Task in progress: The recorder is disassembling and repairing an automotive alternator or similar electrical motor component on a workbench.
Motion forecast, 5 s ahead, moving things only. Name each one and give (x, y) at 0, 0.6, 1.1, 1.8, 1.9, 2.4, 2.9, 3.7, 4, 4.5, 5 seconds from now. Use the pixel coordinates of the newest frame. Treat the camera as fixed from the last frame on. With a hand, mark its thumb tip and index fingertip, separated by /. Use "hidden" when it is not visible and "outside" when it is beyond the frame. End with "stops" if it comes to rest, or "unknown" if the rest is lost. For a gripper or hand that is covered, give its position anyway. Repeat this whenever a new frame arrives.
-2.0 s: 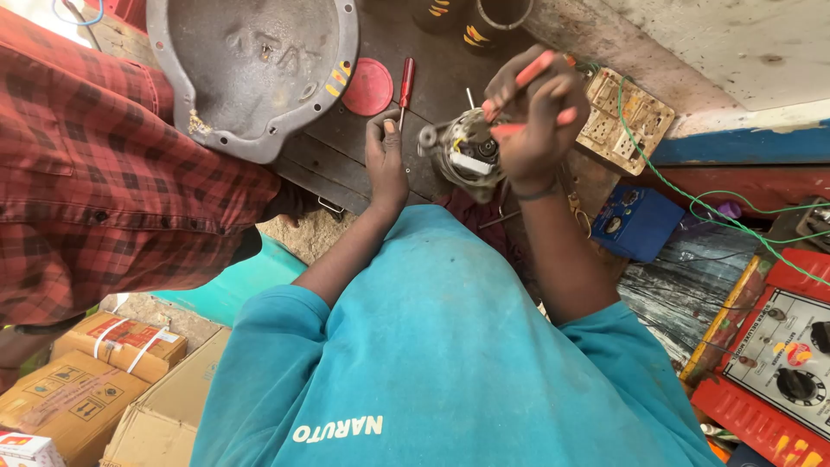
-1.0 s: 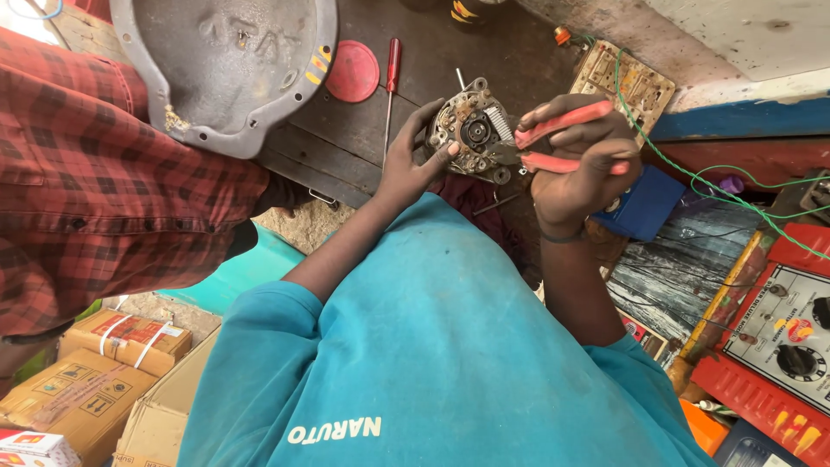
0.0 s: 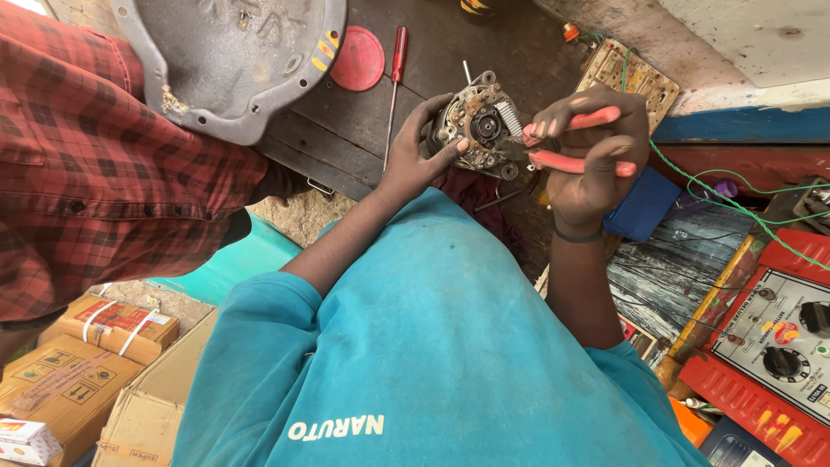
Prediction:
red-handled pliers: (552, 144) (564, 146) (543, 143) (577, 141) (580, 141) (571, 143) (562, 136) (556, 128) (562, 128) (583, 133) (570, 134)
left hand: (465, 145)/(448, 96) (466, 145)/(448, 97) (465, 149)/(449, 102) (468, 153)/(439, 102) (477, 157)/(448, 86) (512, 165)/(503, 81) (510, 160)/(501, 82) (510, 162)/(502, 84) (494, 174)/(499, 91) (515, 157)/(494, 90) (520, 161)/(495, 94)
right hand: (622, 148)/(585, 109) (661, 148)/(610, 114) (592, 120)/(564, 111) (695, 141)/(661, 105) (700, 140)/(653, 124) (679, 153)/(631, 131) (637, 141)/(611, 123) (612, 120)/(586, 108) (636, 108)/(606, 116) (699, 147)/(649, 129) (671, 162)/(631, 131)

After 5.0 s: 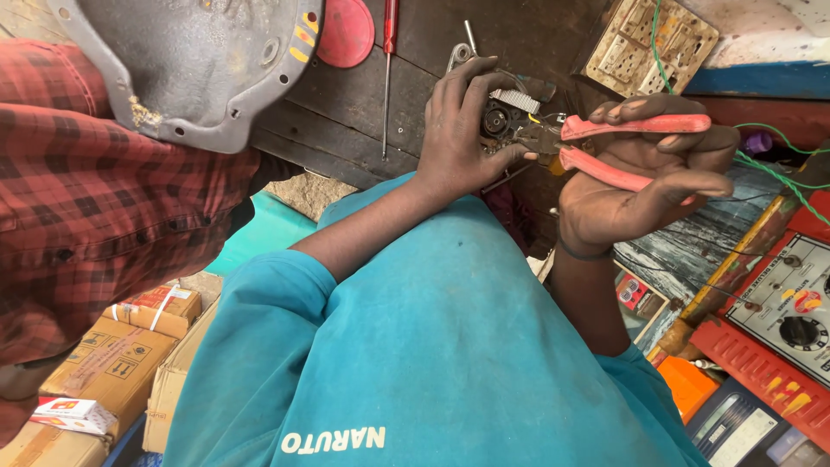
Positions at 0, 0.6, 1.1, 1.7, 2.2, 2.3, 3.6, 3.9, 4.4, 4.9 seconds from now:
metal alternator: (501, 115) (502, 123) (504, 125) (513, 114) (503, 101) (525, 103) (500, 122) stops
red-handled pliers: (597, 145) (596, 141) (602, 152) (625, 120) (609, 84) (676, 92) (612, 88) (604, 86) stops
left hand: (535, 154)/(505, 78) (532, 158)/(507, 84) (539, 160)/(509, 85) (519, 170)/(504, 77) (515, 175)/(458, 100) (524, 168)/(485, 99) (505, 160)/(507, 68) stops
right hand: (724, 194)/(674, 142) (714, 172)/(676, 120) (693, 169)/(666, 135) (740, 118)/(689, 99) (745, 16)/outside (774, 30)/(750, 17) (751, 142)/(678, 78) (735, 141)/(654, 88) (687, 118)/(654, 66) (680, 85)/(666, 67)

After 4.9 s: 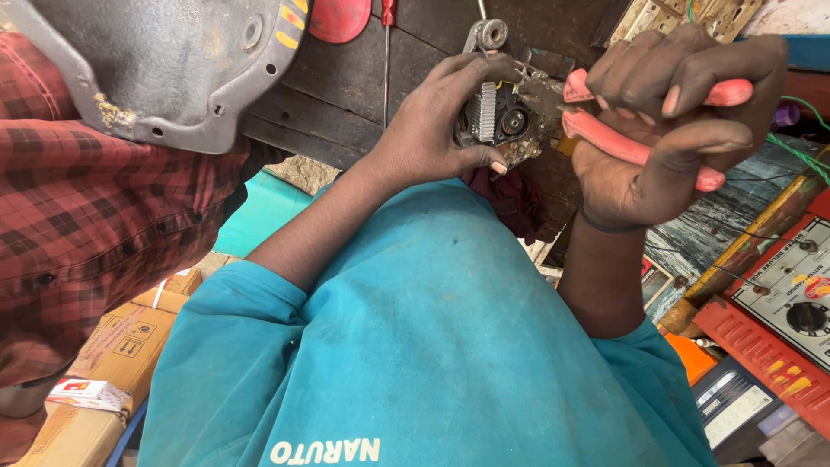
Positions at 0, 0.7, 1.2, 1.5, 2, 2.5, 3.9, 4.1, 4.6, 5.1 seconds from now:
metal alternator: (503, 114) (504, 114) (512, 112) (521, 106) (527, 102) (504, 94) (488, 75) stops
red-handled pliers: (602, 114) (583, 104) (664, 175) (703, 268) (565, 280) (542, 193) (503, 153) stops
thin metal rod tool: hidden hidden (535, 179) (535, 179) (535, 179) (535, 179) (535, 179) (535, 179) (529, 156) (521, 128)
left hand: (508, 169)/(509, 68) (522, 169)/(494, 77) (513, 173)/(500, 86) (513, 152)/(516, 74) (526, 91)/(531, 75) (496, 68)/(495, 40) (360, 77)/(356, 61) outside outside outside
right hand: (687, 128)/(677, 96) (682, 138)/(658, 91) (789, 173)/(767, 71) (809, 280)/(758, 261) (623, 258)/(606, 270) (577, 153)/(563, 150) (550, 87)/(550, 70) (546, 77)/(548, 57) (546, 74)/(542, 60) (547, 120)/(556, 103)

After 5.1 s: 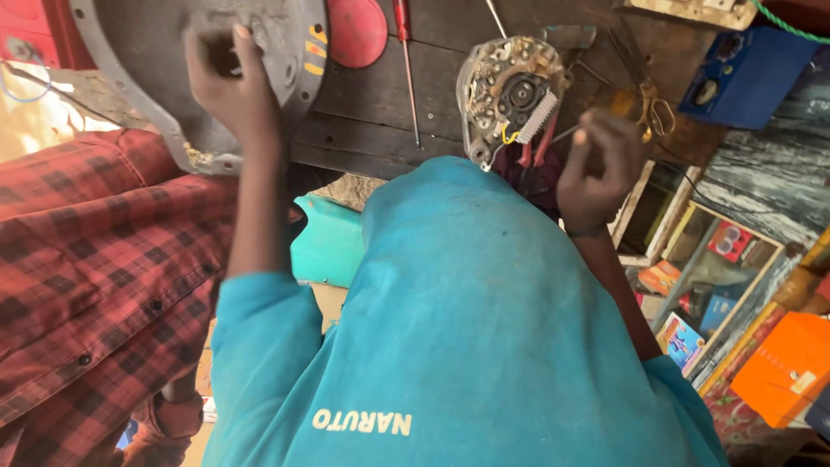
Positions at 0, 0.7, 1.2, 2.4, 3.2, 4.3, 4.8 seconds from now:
metal alternator: (511, 93) (511, 93) (532, 100) (536, 94) (541, 102) (532, 106) (532, 106)
thin metal rod tool: (563, 135) (495, 190) hidden (529, 159) (541, 163) (554, 164) (554, 165)
left hand: (246, 25)/(245, 36) (469, 165)/(474, 151) (495, 120)/(493, 113) (505, 145)/(496, 138) (525, 160)/(521, 155) (552, 187)/(551, 167) (548, 177)/(550, 165)
right hand: (587, 124)/(593, 109) (513, 200)/(511, 192) (530, 183)/(538, 179) (558, 159)/(564, 151) (571, 157)/(576, 149) (568, 167)/(565, 153) (563, 168)/(566, 152)

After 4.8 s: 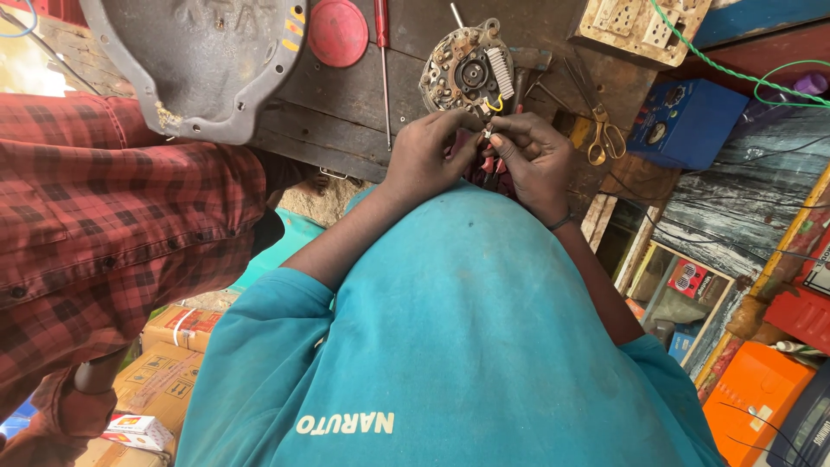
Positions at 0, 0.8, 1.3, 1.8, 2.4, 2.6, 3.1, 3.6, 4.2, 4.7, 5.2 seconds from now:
thin metal rod tool: (485, 134) (478, 129) (476, 132) (472, 131) (471, 131) (471, 131) (476, 131) (473, 129) (468, 131) (464, 138) (460, 133)
left hand: (476, 139)/(477, 127) (477, 127)/(472, 109) (464, 137)/(468, 118) (470, 144)/(467, 117) (471, 142)/(467, 114) (473, 142)/(467, 114) (470, 140)/(463, 117) (468, 140)/(462, 121) (461, 138)/(455, 121) (460, 136)/(457, 106) (459, 140)/(455, 108)
right hand: (494, 137)/(495, 121) (483, 131)/(487, 122) (492, 134)/(489, 126) (496, 135)/(484, 125) (494, 134)/(481, 123) (497, 130)/(482, 124) (490, 129)/(486, 123) (496, 134)/(482, 126) (480, 146)/(481, 144) (472, 145)/(485, 146) (472, 142)/(483, 140)

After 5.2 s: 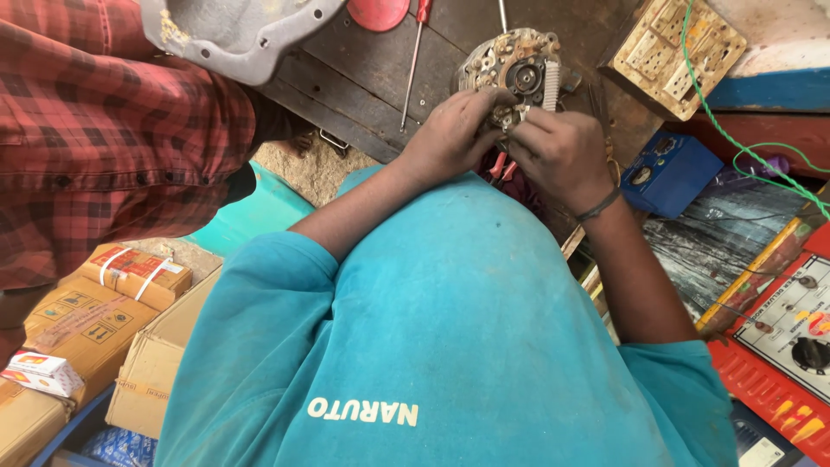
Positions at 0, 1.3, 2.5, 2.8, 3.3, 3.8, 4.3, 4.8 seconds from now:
thin metal rod tool: (503, 126) (505, 144) (506, 138) (507, 134) (509, 138) stops
left hand: (499, 133)/(508, 99) (491, 145)/(495, 135) (494, 138)/(501, 136) (502, 139)/(505, 136) (502, 141)/(508, 135) (497, 131)/(502, 136) (496, 134)/(503, 139) (495, 134)/(503, 143)

